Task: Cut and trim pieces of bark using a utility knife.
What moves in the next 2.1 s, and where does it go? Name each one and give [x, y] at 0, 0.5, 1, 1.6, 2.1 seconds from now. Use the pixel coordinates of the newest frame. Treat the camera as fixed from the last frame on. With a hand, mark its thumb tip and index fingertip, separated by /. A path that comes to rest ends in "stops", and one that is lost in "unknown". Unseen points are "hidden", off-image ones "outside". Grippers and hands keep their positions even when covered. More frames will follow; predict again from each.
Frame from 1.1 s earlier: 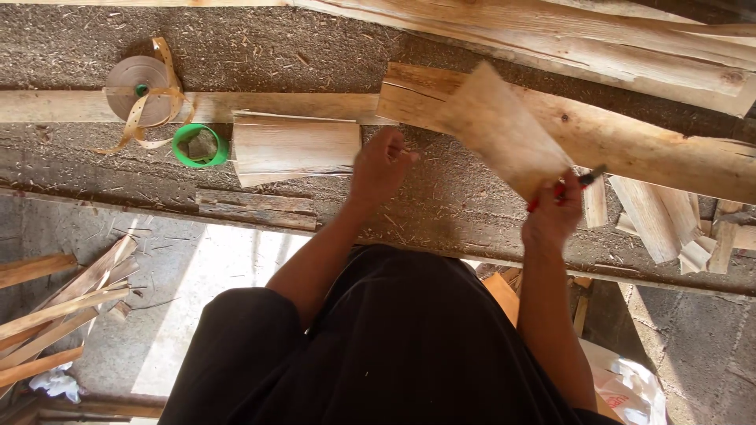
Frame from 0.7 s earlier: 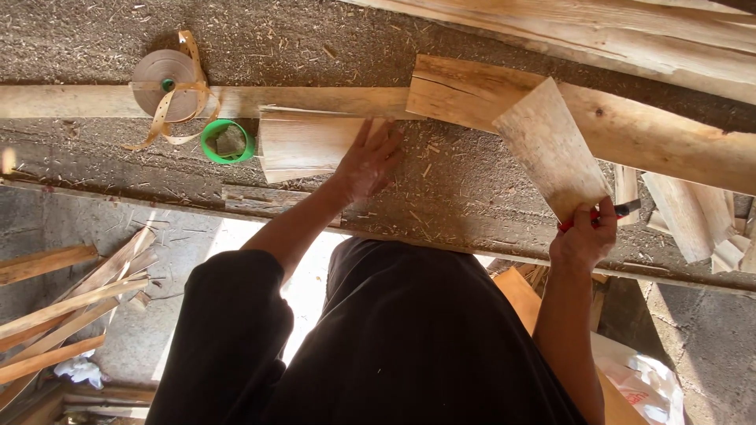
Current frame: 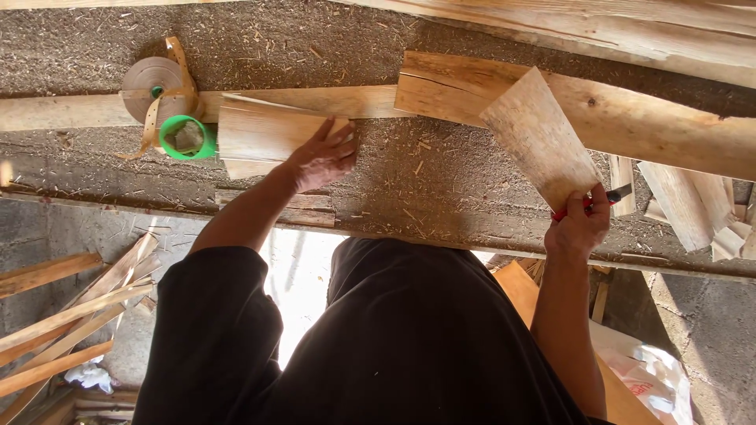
short rectangular bark piece: [541, 138] [580, 135] [525, 136] [458, 136] [454, 138]
red utility knife: [595, 201] [625, 204] [615, 154] [542, 130] [534, 128]
long wide bark strip: [597, 118] [625, 127] [607, 137] [578, 133] [575, 131]
left hand: [331, 161]/[353, 152] [395, 95]/[379, 89] [390, 147]/[390, 135] [391, 149]/[386, 139] [392, 148]/[387, 144]
right hand: [578, 189]/[595, 176] [614, 188]/[630, 176] [584, 159]/[602, 140] [499, 135]/[528, 121] [491, 139]/[518, 123]

